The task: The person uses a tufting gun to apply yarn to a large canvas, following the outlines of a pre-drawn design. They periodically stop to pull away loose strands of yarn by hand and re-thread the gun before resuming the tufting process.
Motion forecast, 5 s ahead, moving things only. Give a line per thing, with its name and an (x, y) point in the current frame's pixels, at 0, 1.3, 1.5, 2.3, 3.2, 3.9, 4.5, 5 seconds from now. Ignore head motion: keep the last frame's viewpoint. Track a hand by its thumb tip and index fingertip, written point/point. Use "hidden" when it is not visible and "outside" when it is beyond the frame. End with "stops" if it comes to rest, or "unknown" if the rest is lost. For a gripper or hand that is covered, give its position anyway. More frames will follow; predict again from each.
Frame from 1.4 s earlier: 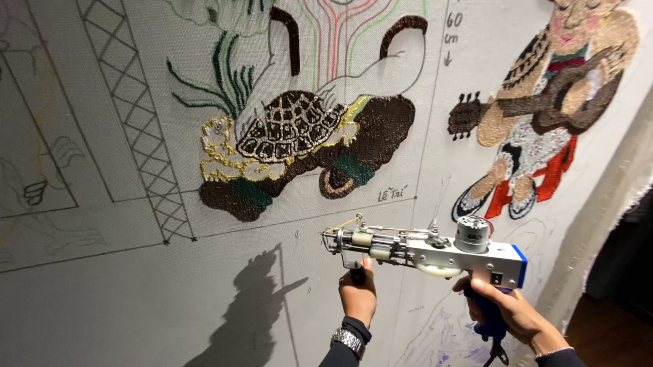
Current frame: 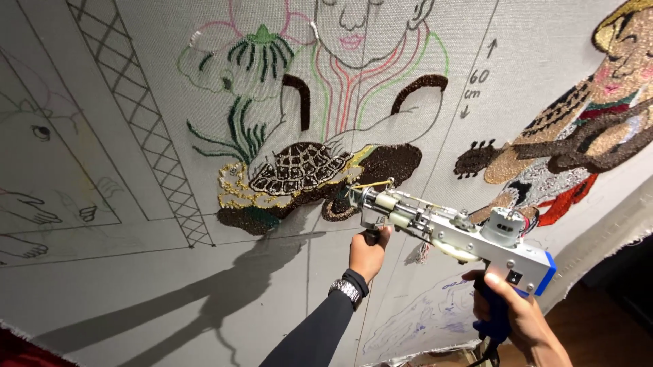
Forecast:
silver and blue tufting gun: (464, 239) (463, 241) (464, 240) (454, 236) (419, 245) (414, 238) stops
left hand: (390, 228)/(387, 235) (390, 229)/(390, 233) (388, 229)/(390, 233) (385, 224)/(380, 233) (356, 213)/(347, 226) (354, 210)/(346, 219) (349, 208)/(340, 214) (356, 207)/(348, 217)
right hand: (489, 277)/(468, 280) (479, 276)/(457, 279) (478, 275)/(458, 278) (465, 268)/(446, 272) (405, 274)/(400, 281) (407, 265)/(396, 276) (408, 261)/(396, 274) (405, 263)/(398, 271)

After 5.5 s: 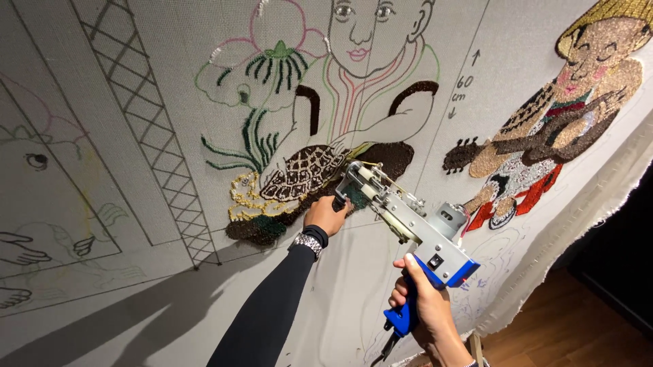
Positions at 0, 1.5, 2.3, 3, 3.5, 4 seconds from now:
silver and blue tufting gun: (414, 229) (409, 235) (414, 238) (444, 246) (481, 244) (504, 240)
left hand: (349, 203)/(339, 210) (330, 206)/(324, 202) (332, 204)/(326, 198) (370, 219)/(362, 218) (414, 227)/(412, 230) (427, 227)/(421, 220)
right hand: (408, 257)/(396, 267) (413, 254)/(388, 265) (418, 261)/(394, 270) (436, 293)/(418, 279) (487, 300)/(467, 287) (512, 294)/(514, 314)

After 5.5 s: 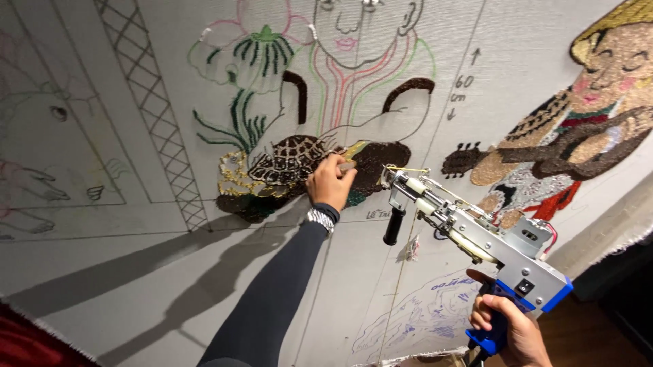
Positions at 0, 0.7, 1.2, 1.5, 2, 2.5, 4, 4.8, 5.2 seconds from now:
silver and blue tufting gun: (484, 243) (429, 244) (394, 243) (375, 243) (352, 242) (325, 245) (304, 242) (299, 240) (283, 237)
left hand: (353, 170)/(342, 168) (367, 242)/(358, 226) (328, 243)/(329, 235) (306, 242)/(311, 243) (285, 246)/(292, 244) (268, 242)/(271, 231) (262, 245)/(267, 245) (260, 243)/(266, 239) (253, 236)/(261, 235)
right hand: (488, 297)/(485, 308) (442, 294)/(425, 273) (412, 296)/(396, 276) (396, 296)/(381, 277) (365, 298)/(353, 277) (328, 299)/(320, 277) (297, 295)/(292, 276) (288, 293)/(284, 274) (265, 291)/(267, 271)

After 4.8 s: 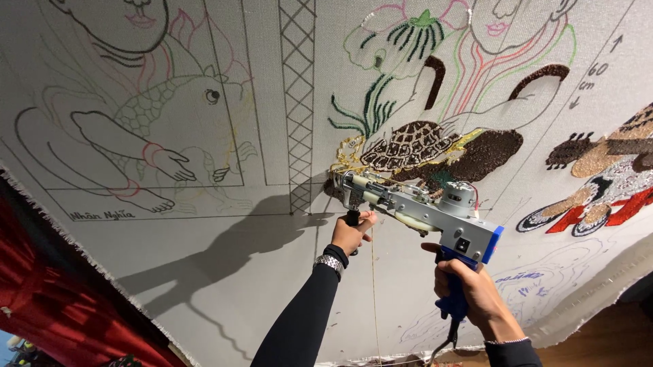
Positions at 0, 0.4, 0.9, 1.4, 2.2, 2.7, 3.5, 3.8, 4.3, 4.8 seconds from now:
silver and blue tufting gun: (428, 215) (406, 211) (396, 214) (397, 213) (394, 218) (395, 223) (388, 221) stops
left hand: (375, 218)/(372, 214) (363, 210)/(364, 210) (351, 202)/(353, 202) (350, 196)/(354, 207) (347, 197)/(347, 199) (339, 198)/(333, 214) (328, 197)/(321, 214) (326, 198)/(317, 210) (319, 198)/(311, 206) (315, 196)/(308, 202)
right hand: (443, 264)/(424, 247) (414, 261)/(405, 243) (395, 255)/(394, 255) (398, 254)/(398, 255) (393, 261)/(390, 262) (387, 263)/(377, 258) (378, 261)/(370, 260) stops

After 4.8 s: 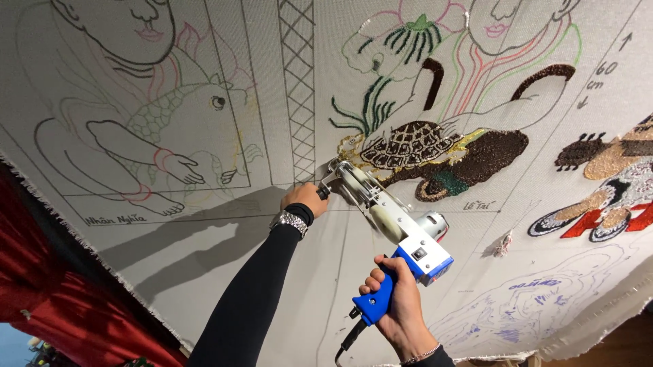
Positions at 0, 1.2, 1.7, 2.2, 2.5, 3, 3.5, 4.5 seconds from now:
silver and blue tufting gun: (398, 224) (402, 221) (437, 222) (480, 226) (496, 225) (496, 238) (505, 243) (490, 251)
left hand: (327, 198)/(320, 204) (338, 196)/(325, 200) (362, 213)/(363, 205) (409, 211)/(411, 216) (420, 213)/(420, 209) (418, 217)/(418, 214) (426, 220)/(429, 226) (420, 229)/(418, 231)
right hand: (386, 260)/(379, 259) (391, 263)/(384, 259) (440, 270)/(425, 258) (496, 278)/(470, 260) (512, 281)/(483, 260) (512, 288)/(486, 266) (512, 289)/(494, 280) (505, 303)/(490, 291)

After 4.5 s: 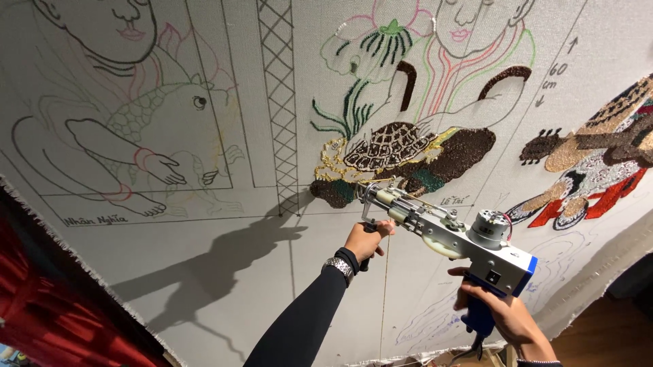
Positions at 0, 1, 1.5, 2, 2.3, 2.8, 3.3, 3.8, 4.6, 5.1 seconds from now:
silver and blue tufting gun: (456, 242) (460, 245) (462, 250) (455, 247) (453, 233) (448, 225) (446, 222) (446, 221) (434, 209) (430, 204)
left hand: (393, 225)/(392, 228) (400, 232)/(395, 237) (403, 234)/(400, 239) (397, 232)/(392, 235) (392, 216)/(388, 223) (389, 211)/(381, 218) (385, 210)/(378, 218) (386, 209)/(382, 214) (374, 193)/(371, 203) (371, 193)/(368, 203)
right hand: (471, 287)/(458, 279) (473, 292)/(458, 278) (474, 297)/(459, 284) (467, 292)/(453, 279) (463, 278)/(449, 263) (457, 271)/(443, 257) (454, 269)/(439, 255) (453, 267)/(438, 253) (442, 254)/(426, 241) (438, 249)/(422, 237)

